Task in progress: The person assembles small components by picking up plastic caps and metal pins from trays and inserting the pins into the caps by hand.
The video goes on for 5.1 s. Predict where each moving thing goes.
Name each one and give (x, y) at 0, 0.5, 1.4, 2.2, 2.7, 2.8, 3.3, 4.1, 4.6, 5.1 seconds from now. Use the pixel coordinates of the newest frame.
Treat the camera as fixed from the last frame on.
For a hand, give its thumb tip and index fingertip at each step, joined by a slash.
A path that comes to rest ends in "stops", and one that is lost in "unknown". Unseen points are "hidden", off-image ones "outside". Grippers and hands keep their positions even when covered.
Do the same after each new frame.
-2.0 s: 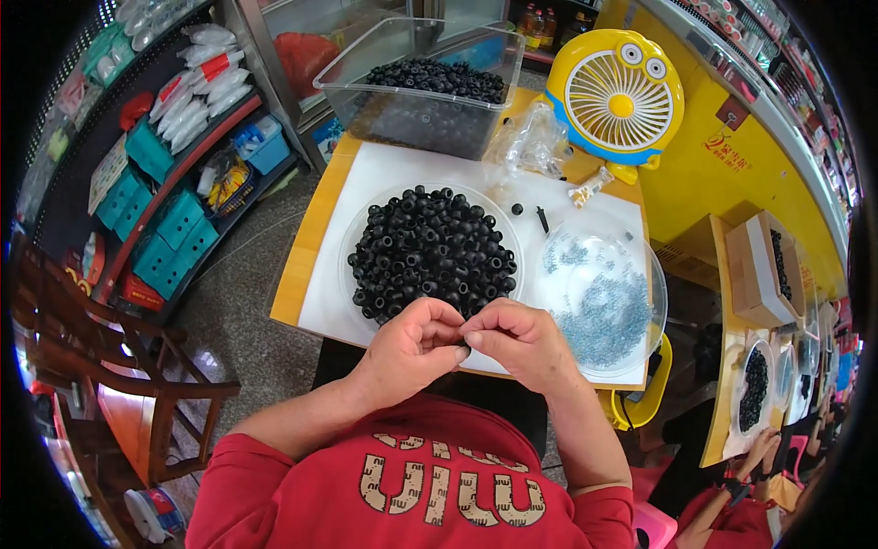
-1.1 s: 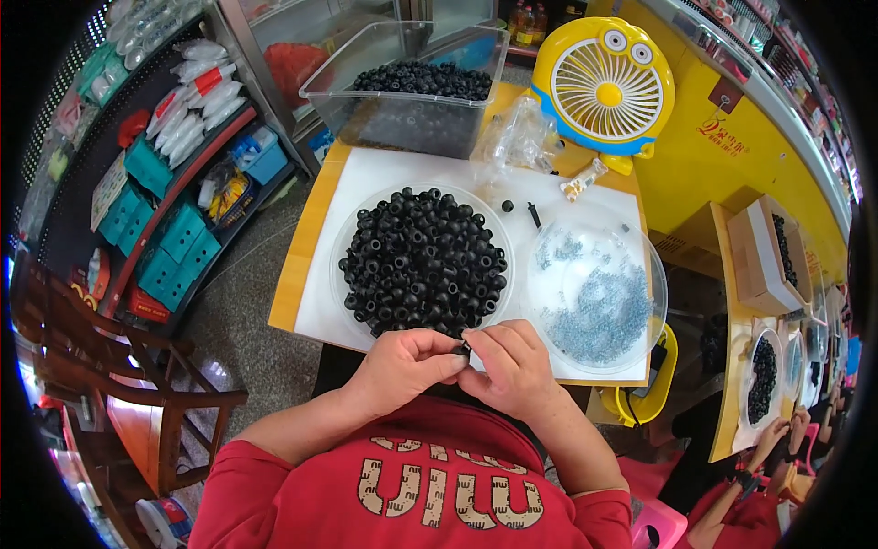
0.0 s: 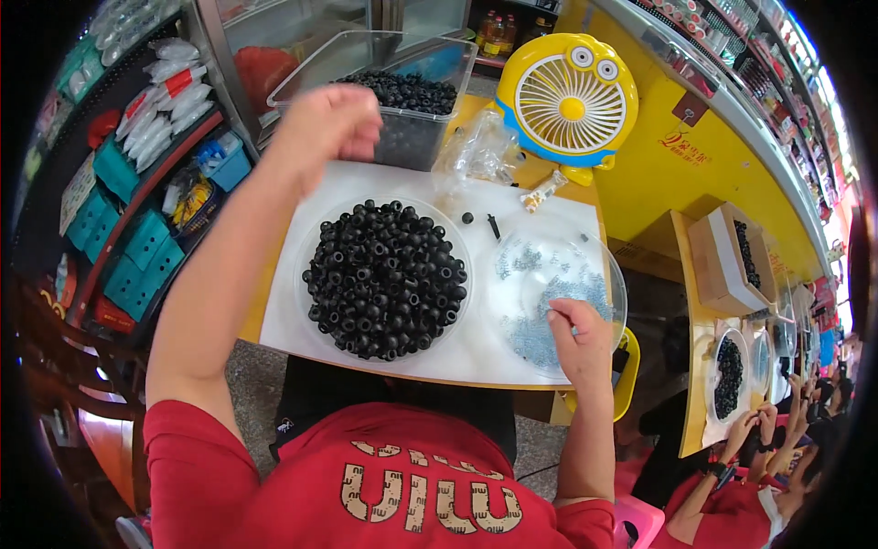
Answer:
black round plastic cap: hidden hidden hidden (415, 318) (414, 335) (415, 340) (425, 350) (464, 339) (465, 366) (410, 374)
small metal spring pin: hidden hidden hidden hidden hidden hidden hidden (491, 340) (474, 361) hidden
left hand: (379, 97)/(379, 100) (405, 291)/(412, 282) (421, 277)/(427, 264) (417, 319)/(426, 304) (415, 336)/(426, 321) (415, 340)/(428, 326) (426, 352)/(435, 340) (462, 340)/(470, 321) (463, 367)/(474, 349) (413, 375)/(413, 366)
right hand: (559, 313)/(561, 299) (550, 325)/(549, 317) (553, 305)/(550, 300) (560, 291)/(554, 281) (554, 302)/(548, 293) (554, 303)/(548, 294) (534, 316)/(535, 315) (502, 343)/(500, 333) (474, 367)/(481, 353) (473, 294)/(473, 284)

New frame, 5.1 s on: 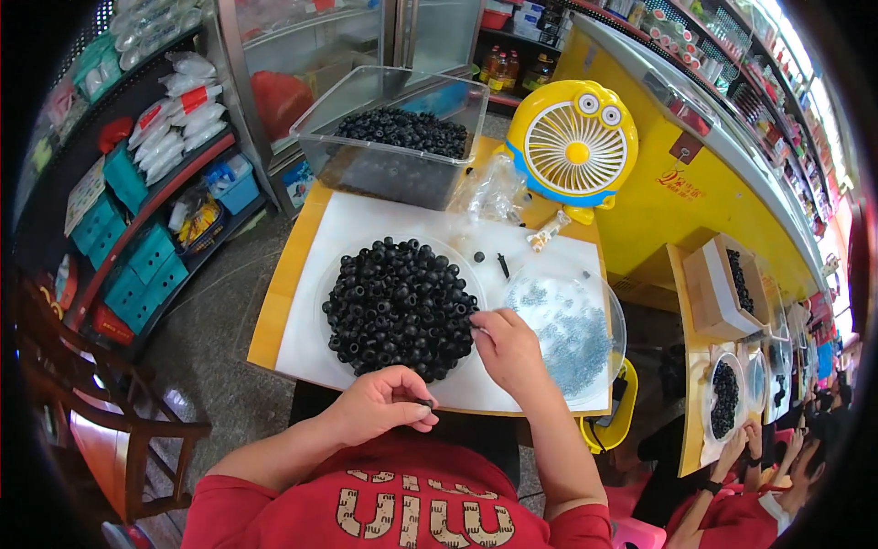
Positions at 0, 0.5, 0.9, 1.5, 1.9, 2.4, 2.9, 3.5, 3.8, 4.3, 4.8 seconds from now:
black round plastic cap: (425, 404) (427, 382) (452, 391) (457, 394) (457, 388) (467, 395) (467, 405) (465, 396) (466, 400) (471, 409) (472, 412)
small black plastic plunger: hidden (470, 332) (472, 374) hidden hidden hidden hidden hidden hidden hidden hidden
left hand: (428, 405)/(429, 396) (428, 381)/(432, 372) (453, 390)/(461, 378) (456, 395)/(461, 372) (456, 386)/(455, 365) (465, 394)/(472, 393) (465, 403)/(473, 405) (464, 397)/(473, 396) (466, 404)/(469, 405) (468, 409)/(479, 408) (466, 413)/(479, 413)
right hand: (483, 329)/(483, 320) (480, 332)/(481, 327) (482, 373)/(481, 369) (470, 381)/(466, 381) (461, 393)/(466, 371) (471, 402)/(478, 374) (466, 408)/(476, 389) (467, 404)/(476, 380) (472, 406)/(479, 385) (463, 414)/(477, 392) (464, 420)/(481, 393)

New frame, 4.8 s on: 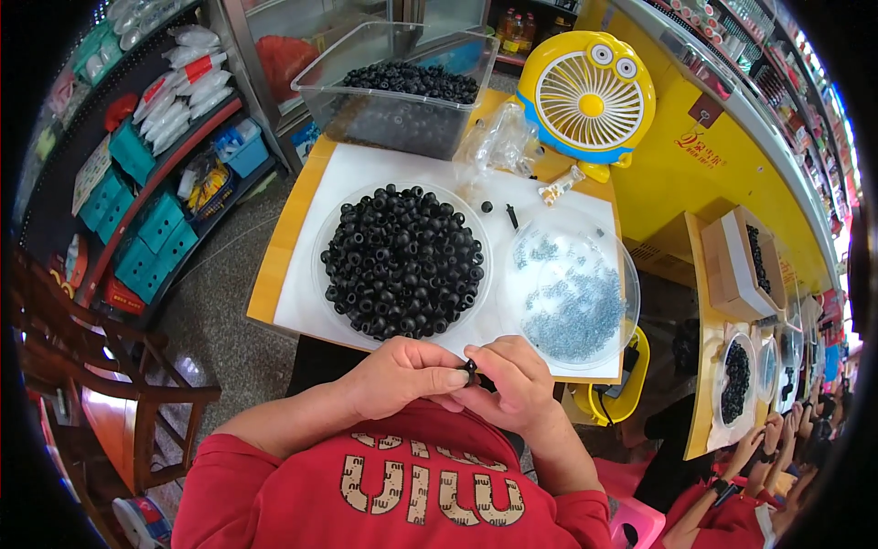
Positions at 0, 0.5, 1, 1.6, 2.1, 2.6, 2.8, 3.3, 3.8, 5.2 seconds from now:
black round plastic cap: (468, 369) (474, 374) (473, 363) (480, 369) (474, 364) (479, 380) (472, 370) (448, 228) hidden hidden
left hand: (462, 370)/(476, 371) (467, 370)/(484, 374) (464, 362)/(482, 358) (475, 360)/(486, 365) (472, 363)/(480, 367) (480, 379)/(489, 388) (474, 369)/(482, 375) (447, 226)/(450, 244) (422, 248)/(419, 249) (451, 277)/(452, 264)
right hand: (460, 377)/(477, 348) (465, 382)/(477, 351) (461, 373)/(474, 337) (470, 376)/(487, 347) (471, 371)/(479, 348) (470, 385)/(481, 359) (470, 374)/(477, 350) (524, 348)/(535, 321) (564, 277)/(563, 266) (500, 307)/(494, 294)

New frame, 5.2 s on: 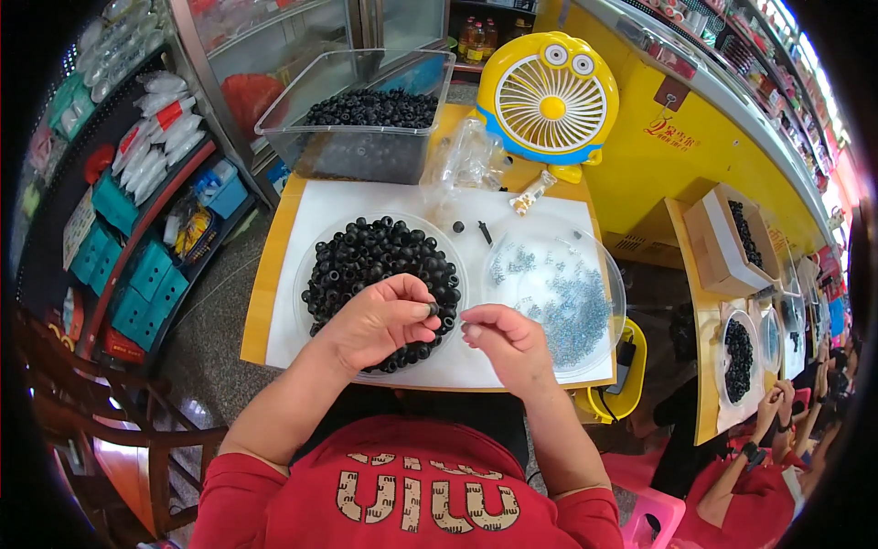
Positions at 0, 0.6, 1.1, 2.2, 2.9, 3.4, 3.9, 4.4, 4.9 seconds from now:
black round plastic cap: (434, 309) (445, 323) (448, 393) (387, 383) (385, 346) (394, 324) (441, 356) (435, 366) (437, 371)
small metal spring pin: (464, 327) (458, 330) (457, 384) hidden hidden hidden hidden hidden hidden
left hand: (424, 305)/(423, 291) (435, 316)/(445, 305) (443, 386)/(453, 378) (388, 383)/(393, 368) (387, 346)/(394, 332) (398, 320)/(399, 296) (436, 349)/(444, 324) (431, 359)/(439, 334) (436, 370)/(441, 338)
right hand: (478, 327)/(471, 315) (468, 332)/(467, 319) (457, 395)/(460, 378) (415, 311)/(417, 305) (444, 318)/(432, 318) (418, 330)/(414, 315) (458, 344)/(455, 336) (452, 357)/(450, 347) (455, 367)/(453, 356)

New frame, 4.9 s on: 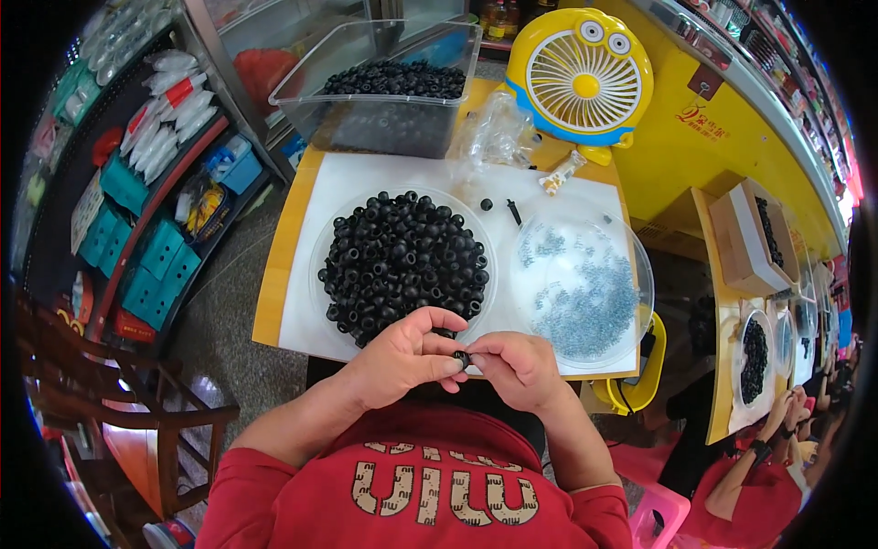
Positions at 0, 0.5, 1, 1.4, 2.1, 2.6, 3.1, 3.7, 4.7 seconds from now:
black round plastic cap: (461, 360) (461, 367) (460, 379) (457, 357) (455, 345) (453, 362) stops
left hand: (460, 359)/(466, 324) (460, 357)/(470, 327) (453, 376)/(463, 356) (454, 360)/(462, 344) (452, 345)/(461, 330) (449, 349)/(456, 340) (452, 359)/(464, 344) (449, 360)/(461, 345) (447, 362)/(456, 345)
right hand: (480, 355)/(479, 344) (481, 370)/(477, 358) (477, 377)/(479, 367) (477, 363)/(478, 353) (474, 354)/(477, 347) (468, 363)/(472, 355) (482, 366)/(481, 360) (480, 366)/(477, 355) (468, 365)/(468, 351)

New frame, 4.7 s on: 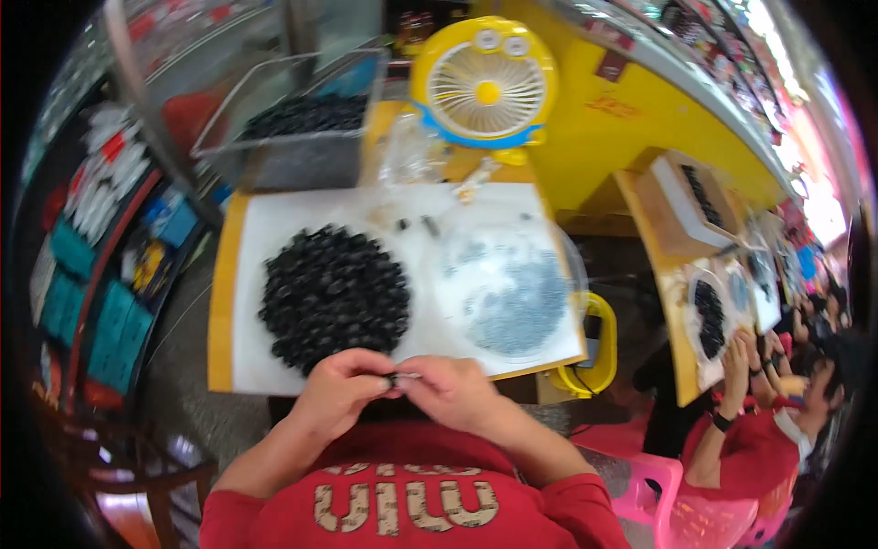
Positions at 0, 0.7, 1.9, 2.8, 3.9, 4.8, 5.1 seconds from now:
left hand: (385, 380)/(390, 363) (393, 381)/(397, 357) (368, 379)/(383, 353) (378, 376)/(391, 350) (376, 359)/(390, 351) (383, 366)/(390, 351) (393, 375)/(394, 357)
right hand: (406, 380)/(403, 367) (412, 375)/(412, 373) (436, 347)/(422, 355) (404, 378)/(403, 367) (406, 367)/(409, 356) (408, 361)/(404, 352) (411, 361)/(408, 358)

